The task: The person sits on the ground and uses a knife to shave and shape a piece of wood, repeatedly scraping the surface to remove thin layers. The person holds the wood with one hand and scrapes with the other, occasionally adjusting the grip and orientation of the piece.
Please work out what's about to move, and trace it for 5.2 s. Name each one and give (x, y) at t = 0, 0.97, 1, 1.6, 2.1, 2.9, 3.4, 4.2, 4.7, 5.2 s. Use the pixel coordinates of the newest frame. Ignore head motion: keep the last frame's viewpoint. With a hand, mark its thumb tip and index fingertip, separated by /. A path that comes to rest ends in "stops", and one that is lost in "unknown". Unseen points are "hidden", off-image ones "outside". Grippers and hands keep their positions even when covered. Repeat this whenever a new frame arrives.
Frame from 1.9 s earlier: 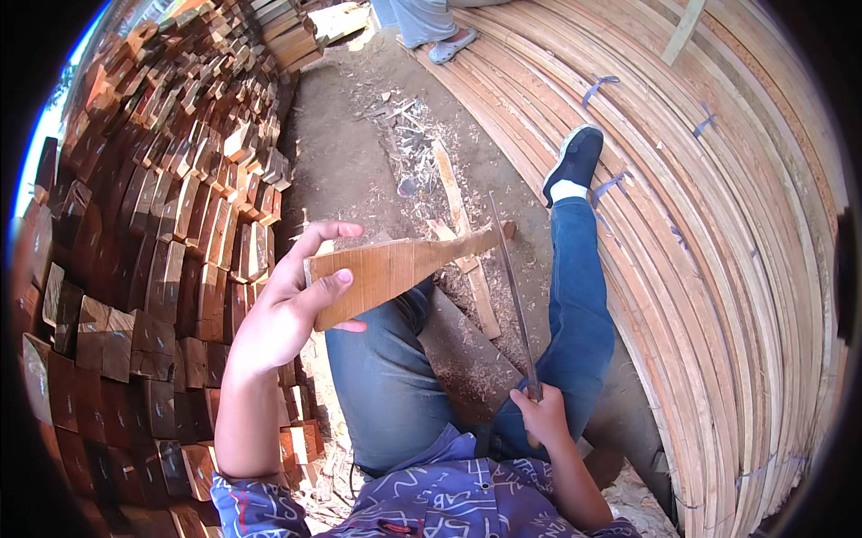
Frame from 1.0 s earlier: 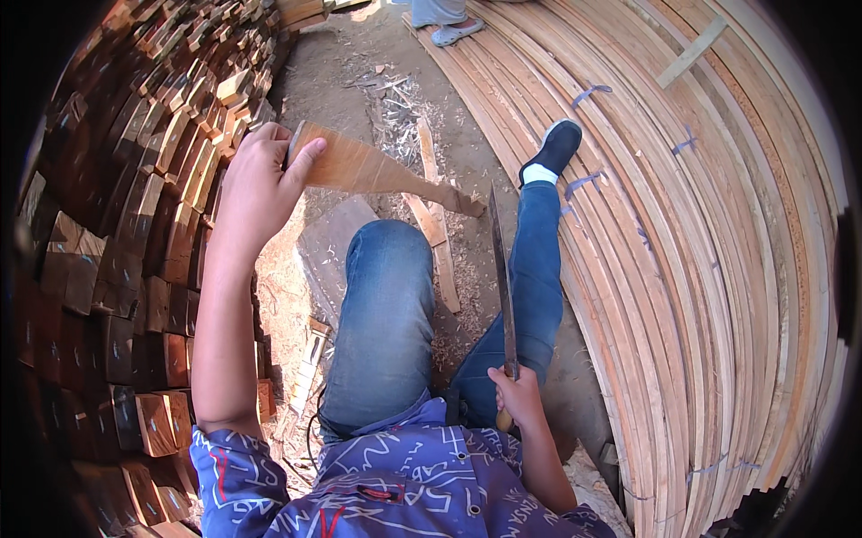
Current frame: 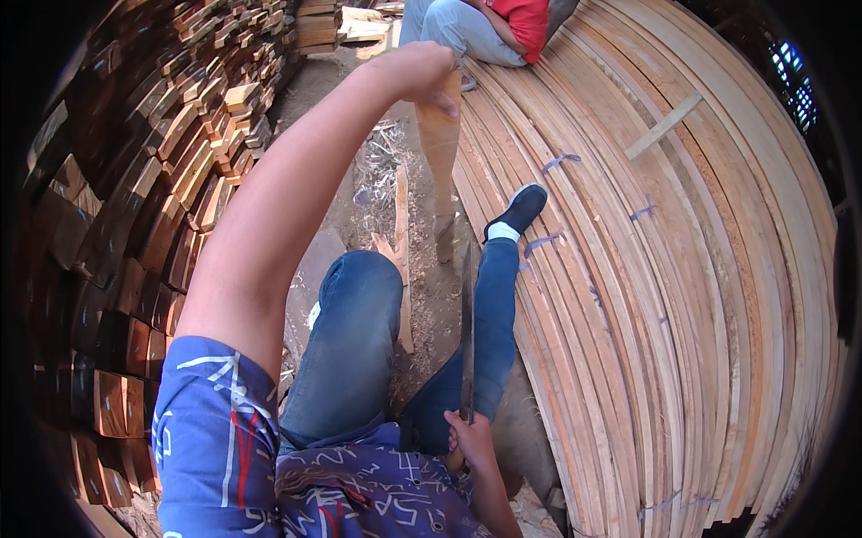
paddle-shaped wooden piece: (440, 161) (471, 160) (471, 160) (423, 289) (426, 301) (406, 295) (393, 295) (376, 300) stops
long machete knife with wooden handle: (467, 350) (486, 362) (486, 362) (452, 248) (377, 249) (385, 257) (339, 247) (324, 263) (302, 267) (321, 261)
left hand: (448, 117)/(434, 79) (490, 98)/(483, 62) (493, 100)/(487, 63) (388, 316)/(384, 304) (372, 338)/(371, 326) (340, 329)/(332, 321) (320, 326)/(311, 320) (305, 335)/(297, 331) (308, 334)/(300, 331) (316, 332)/(307, 330)
right hand: (446, 412)/(451, 420) (461, 417)/(464, 426) (459, 418)/(462, 427) (425, 340)/(430, 356) (393, 348)/(400, 352) (395, 333)/(399, 340) (373, 331)/(377, 332) (365, 347)/(371, 347) (362, 353)/(363, 348) (372, 347)/(375, 345)

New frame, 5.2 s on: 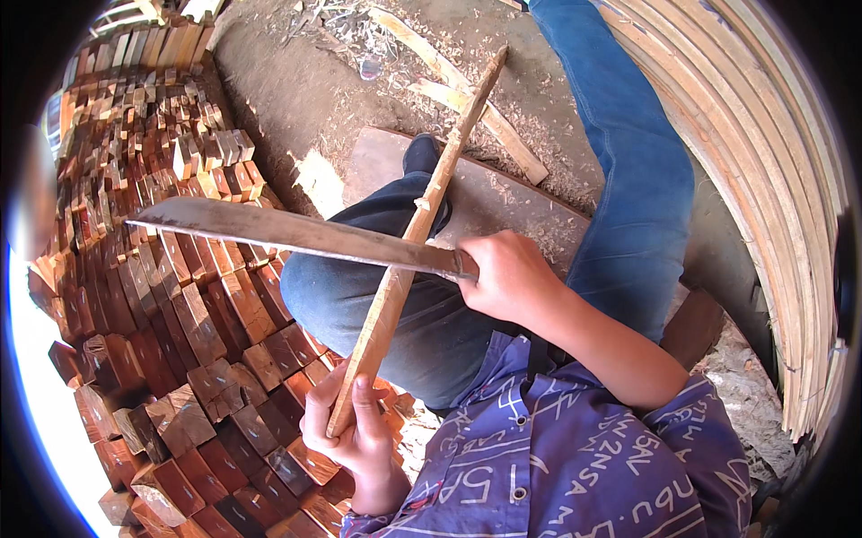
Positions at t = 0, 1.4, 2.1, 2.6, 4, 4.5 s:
paddle-shaped wooden piece: (415, 235) (407, 235) (412, 228) (409, 227) (400, 211) (382, 213)
long machete knife with wooden handle: (330, 239) (365, 201) (336, 219) (345, 203) (344, 144) (318, 179)
left hand: (354, 373)/(349, 369) (360, 368)/(356, 372) (368, 376)/(365, 385) (361, 374)/(357, 380) (343, 359)/(322, 359) (298, 353)/(292, 358)
right hand: (465, 273)/(469, 263) (470, 268)/(486, 262) (479, 249)/(485, 239) (480, 238)/(486, 229) (456, 222)/(461, 215) (437, 220)/(443, 215)

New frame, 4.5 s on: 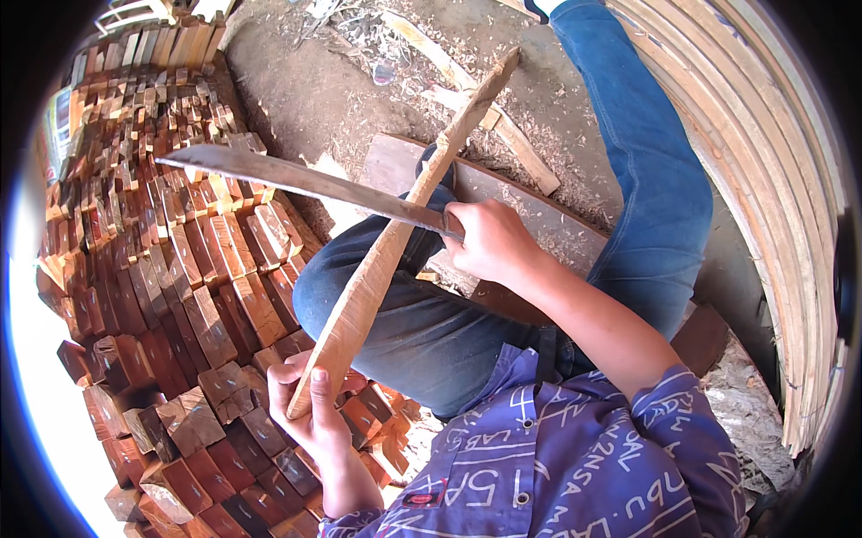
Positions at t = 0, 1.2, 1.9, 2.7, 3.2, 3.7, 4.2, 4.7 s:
paddle-shaped wooden piece: (399, 231) (381, 242) (397, 278) (403, 272) (402, 249) (391, 240) (347, 257) (242, 175)
long machete knife with wooden handle: (334, 190) (336, 185) (499, 138) (486, 128) (487, 106) (487, 112) (523, 131) (602, 157)
left hand: (314, 366)/(307, 370) (323, 351)/(322, 356) (394, 350)/(380, 353) (412, 369)/(404, 375) (409, 359)/(399, 365) (394, 356)/(385, 352) (360, 302)/(330, 299) (180, 152)/(170, 130)
right hand: (451, 235)/(458, 229) (461, 219)/(466, 207) (539, 221)/(551, 232) (539, 195)/(552, 198) (531, 174)/(543, 181) (530, 167)/(536, 167) (554, 209)/(572, 221) (610, 254)/(622, 266)

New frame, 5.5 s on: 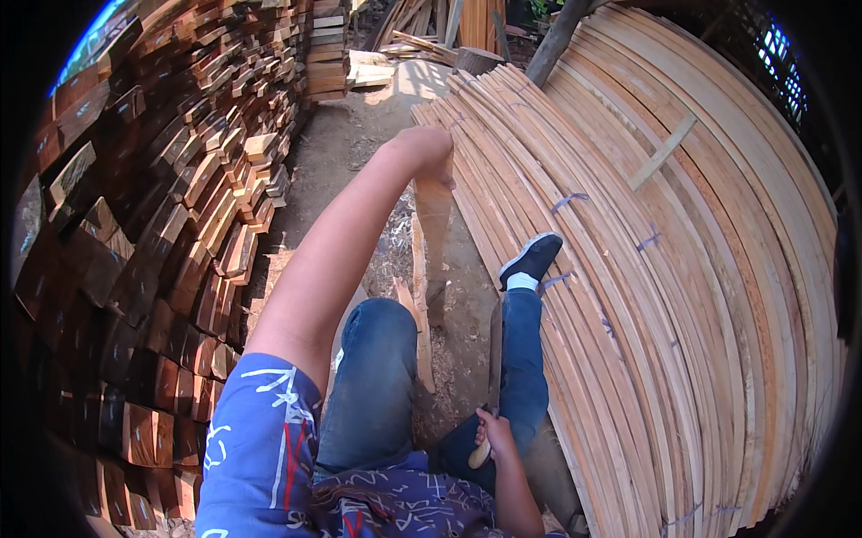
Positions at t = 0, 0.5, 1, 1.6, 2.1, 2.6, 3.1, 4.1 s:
paddle-shaped wooden piece: (435, 235) (448, 237) (444, 240) (449, 241) (456, 243) (458, 242) (454, 249) (434, 342)
long machete knife with wooden handle: (494, 374) (479, 373) (474, 375) (475, 374) (474, 375) (473, 375) (471, 375) (448, 325)
left hand: (446, 190)/(432, 163) (466, 190)/(455, 163) (460, 193)/(446, 162) (508, 182)/(457, 166) (519, 181)/(472, 161) (520, 185)/(475, 163) (460, 210)/(465, 197) (377, 380)/(387, 363)
right hand: (478, 409)/(483, 421) (462, 407)/(468, 418) (458, 405)/(464, 417) (458, 406)/(457, 413) (456, 407)/(461, 415) (455, 407)/(461, 416) (454, 408)/(461, 415) (432, 400)/(436, 407)

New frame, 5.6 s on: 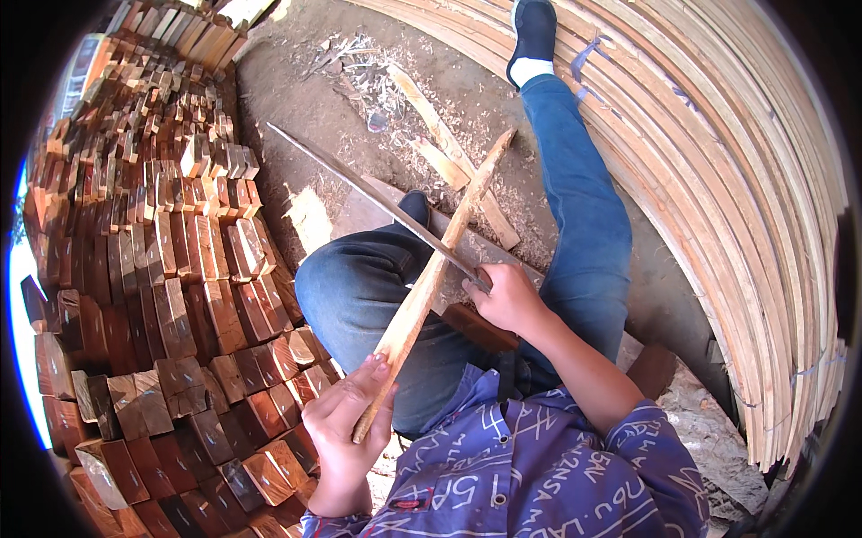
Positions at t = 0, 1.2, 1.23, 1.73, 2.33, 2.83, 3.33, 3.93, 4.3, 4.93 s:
paddle-shaped wooden piece: (431, 276) (422, 274) (421, 273) (419, 264) (417, 262) (413, 266) (426, 270) (408, 288) (395, 296) (389, 302)
long machete knife with wooden handle: (393, 211) (369, 213) (378, 205) (388, 190) (404, 176) (411, 192) (617, 233) (632, 337) (629, 359) (628, 355)
left hand: (390, 388)/(383, 367) (375, 392)/(364, 366) (373, 391)/(363, 366) (368, 379)/(357, 355) (360, 380)/(349, 354) (352, 371)/(342, 349) (355, 357)/(345, 334) (367, 352)/(360, 332) stops
right hand: (471, 292)/(479, 284) (467, 279)/(473, 273) (470, 274)/(476, 269) (470, 264)/(475, 257) (476, 250)/(480, 246) (485, 257)/(493, 253) (633, 351)/(640, 358) (608, 411)/(605, 413) (603, 434)/(604, 431) (615, 409)/(617, 401)

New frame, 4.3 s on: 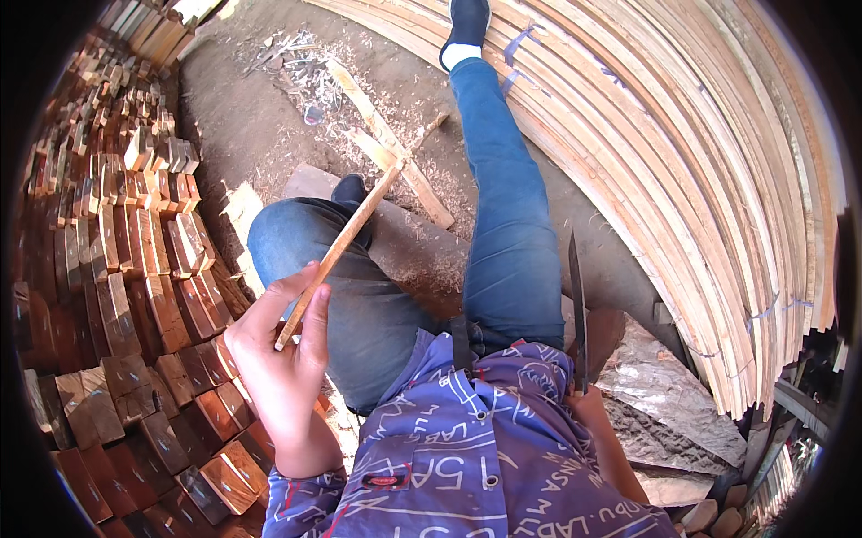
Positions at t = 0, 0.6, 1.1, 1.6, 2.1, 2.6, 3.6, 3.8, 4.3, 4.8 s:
paddle-shaped wooden piece: (352, 229) (347, 233) (347, 227) (379, 230) (360, 220) (352, 207) (352, 204) (332, 207) (382, 213) (368, 205)
long machete knife with wooden handle: (579, 320) (578, 319) (597, 265) (359, 171) (331, 174) (314, 180) (369, 154) (398, 164) (330, 165) (326, 177)
left hand: (319, 284)/(310, 268) (325, 287)/(314, 270) (325, 290)/(314, 273) (355, 326)/(348, 303) (312, 326)/(301, 308) (285, 308)/(274, 296) (296, 300)/(293, 282) (275, 279)/(275, 272) (361, 329)/(369, 313) (334, 324)/(335, 317)
right hand: (565, 397)/(566, 394) (572, 373)/(572, 366) (589, 345)/(597, 349) (431, 251)/(449, 251) (406, 236)/(418, 236) (404, 238)/(414, 236) (431, 210)/(439, 209) (419, 224)/(429, 228) (405, 246)/(425, 243) (405, 254)/(415, 253)

